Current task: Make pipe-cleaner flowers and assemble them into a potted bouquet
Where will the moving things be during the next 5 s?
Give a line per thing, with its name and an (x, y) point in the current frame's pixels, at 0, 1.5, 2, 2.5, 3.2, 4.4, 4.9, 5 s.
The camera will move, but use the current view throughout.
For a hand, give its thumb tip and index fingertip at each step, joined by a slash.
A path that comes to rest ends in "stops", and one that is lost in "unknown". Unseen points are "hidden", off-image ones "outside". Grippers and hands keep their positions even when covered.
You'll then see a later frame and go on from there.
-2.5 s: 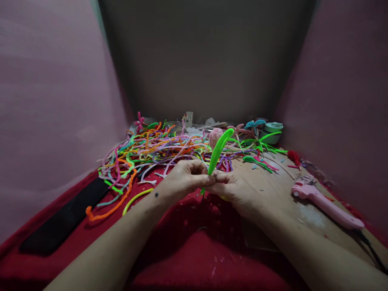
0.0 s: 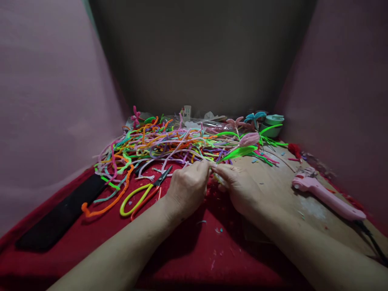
pink pipe-cleaner tulip with green leaf: (229, 156) (221, 150) (221, 152) (222, 150) (224, 151) (227, 151) (224, 149) (224, 148)
left hand: (206, 174)/(209, 175) (209, 172)/(207, 174) (214, 169)/(213, 176) (213, 168)/(217, 164) (209, 172)/(211, 172) (212, 170)/(213, 176) stops
right hand: (212, 165)/(213, 177) (214, 166)/(211, 163) (213, 166)/(212, 168) (218, 167)/(216, 168) (215, 165)/(211, 166) (215, 167)/(213, 166) (215, 168)/(214, 169) (215, 168)/(214, 165)

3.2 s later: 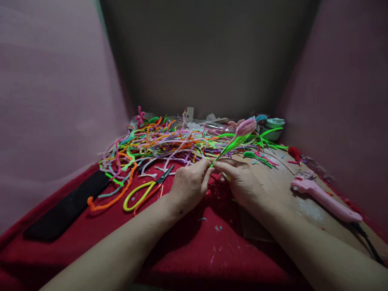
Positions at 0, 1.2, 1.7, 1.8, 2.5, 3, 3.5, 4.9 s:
pink pipe-cleaner tulip with green leaf: (226, 151) (229, 151) (225, 149) (225, 148) (221, 150) (222, 149) (222, 152) (214, 155)
yellow tape roll: hidden (226, 177) (226, 176) (226, 176) (226, 175) (225, 177) (225, 177) (220, 187)
right hand: (217, 164)/(213, 165) (216, 166)/(214, 165) (217, 166)/(215, 167) (217, 166)/(215, 164) (217, 162)/(212, 162) (217, 165)/(212, 160) (215, 164)/(216, 167) (205, 177)/(202, 176)

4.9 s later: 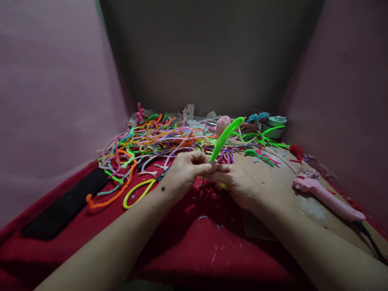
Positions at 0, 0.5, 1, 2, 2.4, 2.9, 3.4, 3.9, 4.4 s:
pink pipe-cleaner tulip with green leaf: (216, 153) (215, 153) (213, 156) (211, 154) (210, 157) (208, 154) (209, 159) (214, 152) (210, 159)
left hand: (218, 165)/(212, 170) (215, 165)/(213, 173) (214, 170)/(211, 180) (215, 171)/(214, 173) (218, 172)/(219, 178) (215, 171)/(211, 169) (213, 171)/(218, 168) (217, 168)/(211, 164) (217, 172)/(214, 179)
right hand: (207, 175)/(204, 174) (205, 176)/(204, 181) (205, 189)/(205, 197) (202, 180)/(195, 180) (209, 191)/(205, 202) (206, 179)/(197, 186) (207, 183)/(196, 194) (208, 181)/(207, 193) (204, 191)/(195, 200)

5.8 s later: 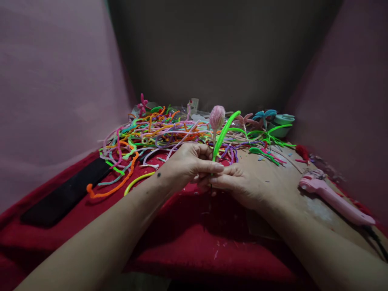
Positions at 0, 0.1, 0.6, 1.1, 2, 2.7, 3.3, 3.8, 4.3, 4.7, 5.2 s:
pink pipe-cleaner tulip with green leaf: (215, 151) (211, 151) (212, 152) (211, 149) (210, 159) stops
red and yellow handled scissors: (146, 178) (146, 178) (146, 178) (146, 178) (146, 178) (135, 180) (175, 237) (186, 232) (191, 227) (191, 223) (187, 220)
left hand: (224, 168)/(217, 167) (222, 166)/(219, 165) (222, 164)/(217, 169) (215, 156)/(217, 159) (196, 157)/(194, 162) (140, 183)/(141, 173) (188, 253)/(209, 221) (200, 245)/(206, 258) (205, 242)/(208, 253) (206, 236)/(211, 234) (206, 226)/(207, 239)
right hand: (209, 181)/(200, 186) (209, 181)/(200, 186) (215, 176)/(201, 188) (219, 177)/(210, 193) (212, 177)/(212, 188) (212, 174)/(211, 183) (212, 175)/(209, 182) (215, 178)/(214, 190) (214, 176)/(220, 192) (216, 179)/(219, 193) (220, 178)/(215, 186)

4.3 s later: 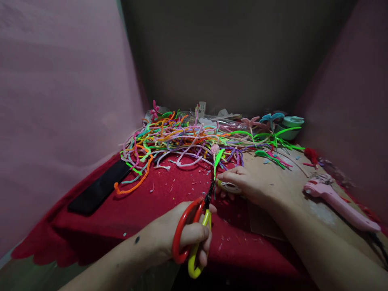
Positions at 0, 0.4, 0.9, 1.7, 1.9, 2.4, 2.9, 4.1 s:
yellow tape roll: (230, 187) (230, 186) (232, 187) (233, 186) (232, 183) (234, 177) (234, 173) (250, 161)
red and yellow handled scissors: (199, 221) (199, 218) (196, 216) (173, 184) (160, 187) stops
left hand: (210, 234)/(213, 243) (211, 229)/(216, 228) (211, 222)/(212, 232) (183, 183)/(186, 178) (214, 177)/(215, 173) (223, 169)/(224, 169) (217, 163)/(215, 170) (215, 164)/(212, 167)
right hand: (219, 179)/(224, 193) (221, 182)/(223, 194) (224, 181)/(220, 188) (223, 178)/(218, 185) (224, 176)/(219, 183) (224, 163)/(220, 178) (223, 163)/(217, 170) (237, 158)/(235, 154)

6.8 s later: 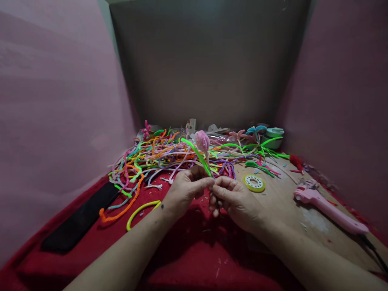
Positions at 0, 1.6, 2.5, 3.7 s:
pink pipe-cleaner tulip with green leaf: (207, 166) (214, 177) (215, 171) (228, 163)
left hand: (215, 180)/(212, 181) (214, 186)/(222, 178) (217, 188)/(233, 172) (226, 192)/(224, 197)
right hand: (213, 186)/(213, 192) (209, 191)/(217, 206) (212, 188)/(210, 196) (220, 182)/(216, 182)

